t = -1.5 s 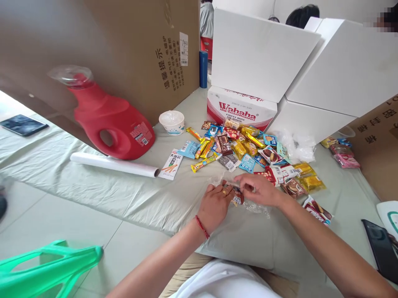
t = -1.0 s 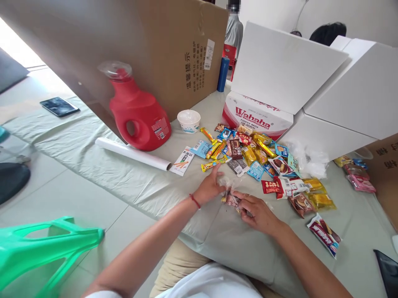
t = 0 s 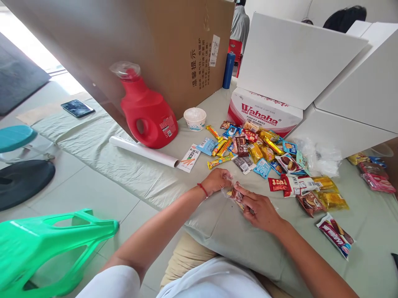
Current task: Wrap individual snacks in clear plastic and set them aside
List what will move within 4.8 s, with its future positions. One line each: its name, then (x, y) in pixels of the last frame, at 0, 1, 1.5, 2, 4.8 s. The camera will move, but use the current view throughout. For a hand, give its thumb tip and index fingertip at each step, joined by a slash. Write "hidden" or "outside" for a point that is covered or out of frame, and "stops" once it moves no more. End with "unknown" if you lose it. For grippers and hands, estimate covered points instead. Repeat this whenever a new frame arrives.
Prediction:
red-brown snack wrapped in clear plastic: (235, 193) (238, 193) (239, 193) (246, 202) (374, 171)
left hand: (235, 185)/(233, 178) (243, 183)/(242, 185) (244, 193)/(247, 176) (249, 195)/(241, 191) unknown
right hand: (248, 208)/(244, 210) (244, 211)/(234, 207) (244, 214)/(238, 214) (273, 208)/(267, 202) (309, 160)/(314, 161)

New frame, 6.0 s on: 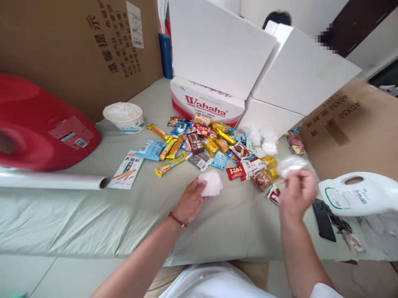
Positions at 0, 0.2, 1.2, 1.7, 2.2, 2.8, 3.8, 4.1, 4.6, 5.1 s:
clear plastic sheet: (211, 183) (210, 174) (213, 175) (218, 168) (208, 168) (212, 175) (210, 171) (211, 174) (214, 177) (214, 179)
folded clear plastic piece: (292, 166) (266, 146) hidden hidden hidden hidden hidden hidden hidden hidden
left hand: (210, 181)/(212, 178) (207, 174)/(210, 168) (205, 174)/(203, 177) (205, 175)/(202, 176) (199, 174)/(193, 176) (199, 171)/(196, 169) (211, 181)/(207, 179) (209, 181)/(207, 182) (196, 173)/(194, 175) (204, 174)/(201, 173)
right hand: (285, 171)/(285, 174) (271, 147)/(271, 150) (227, 180)/(227, 178) (241, 158)/(241, 158) (220, 174)/(223, 173) (224, 184)/(226, 183) (210, 179)/(211, 178) (211, 180)/(212, 179) (231, 181)/(232, 181) (229, 185)/(231, 185)

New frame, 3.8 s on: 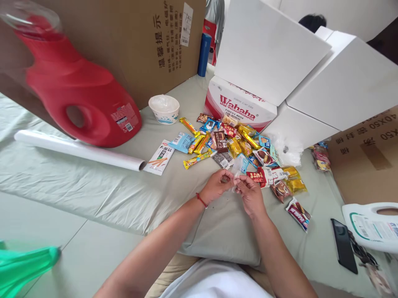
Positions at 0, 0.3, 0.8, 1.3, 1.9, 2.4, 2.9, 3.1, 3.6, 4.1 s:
clear plastic sheet: (237, 171) (238, 174) (241, 178) (240, 180) (236, 175) (235, 174) (247, 176) (246, 177) (241, 178) (240, 186)
left hand: (238, 181)/(233, 178) (238, 180)/(233, 181) (225, 171)/(221, 172) (233, 173)/(228, 171) (233, 173)/(231, 172) (233, 178)/(231, 174) (241, 190)/(234, 184) (245, 193)/(238, 183) (235, 175)/(232, 178) (234, 174)/(231, 178)
right hand: (237, 179)/(236, 178) (238, 180)/(238, 179) (257, 185)/(256, 185) (255, 188)/(254, 188) (232, 186)/(238, 177) (234, 185)/(236, 183) (256, 170)/(256, 174) (251, 168)/(252, 172) (249, 171)/(249, 170) (240, 179)/(239, 178)

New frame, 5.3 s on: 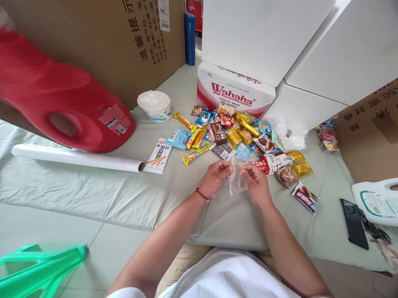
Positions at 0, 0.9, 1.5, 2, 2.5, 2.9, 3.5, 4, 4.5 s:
clear plastic sheet: (236, 176) (238, 174) (243, 178) (249, 178) (242, 185) (243, 182) (245, 186) (240, 185) (232, 179)
left hand: (236, 168)/(232, 169) (227, 164)/(224, 166) (234, 179)/(233, 181) (230, 161)/(230, 169) (236, 168)/(232, 171) (235, 170)/(233, 170) (235, 168)/(232, 168) (233, 168)/(230, 171) (225, 160)/(222, 166)
right hand: (242, 170)/(241, 172) (251, 170)/(250, 169) (254, 171)/(254, 170) (248, 173)/(242, 174) (254, 175)/(243, 175) (259, 175)/(248, 174) (258, 169)/(254, 167) (234, 165)/(231, 167) (242, 170)/(238, 170)

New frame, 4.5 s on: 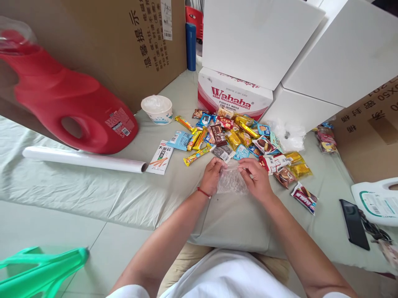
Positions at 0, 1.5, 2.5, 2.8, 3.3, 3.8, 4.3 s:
clear plastic sheet: (232, 179) (239, 200) (244, 206) (242, 210) (238, 211) (226, 192) (225, 194)
left hand: (225, 160)/(222, 166) (219, 160)/(212, 161) (237, 185)/(235, 187) (243, 189)/(242, 191) (233, 184)/(231, 187) (195, 171)/(190, 175) (192, 175)/(188, 173)
right hand: (241, 170)/(237, 170) (249, 173)/(245, 176) (257, 181)/(256, 174) (251, 182)/(251, 174) (243, 185)/(242, 183) (255, 179)/(256, 182) (255, 180)/(255, 183)

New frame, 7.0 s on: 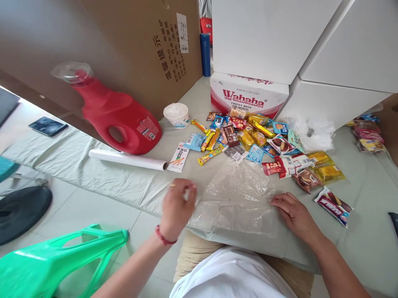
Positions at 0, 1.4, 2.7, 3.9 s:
dark gray and white snack packet: (236, 153) (236, 153) (233, 150) (240, 183)
left hand: (198, 186)/(196, 189) (223, 174)/(222, 162) (213, 173)/(216, 165) (217, 165)/(220, 157)
right hand: (279, 205)/(268, 205) (256, 182)/(254, 169) (233, 155)/(238, 149) (255, 170)/(253, 161)

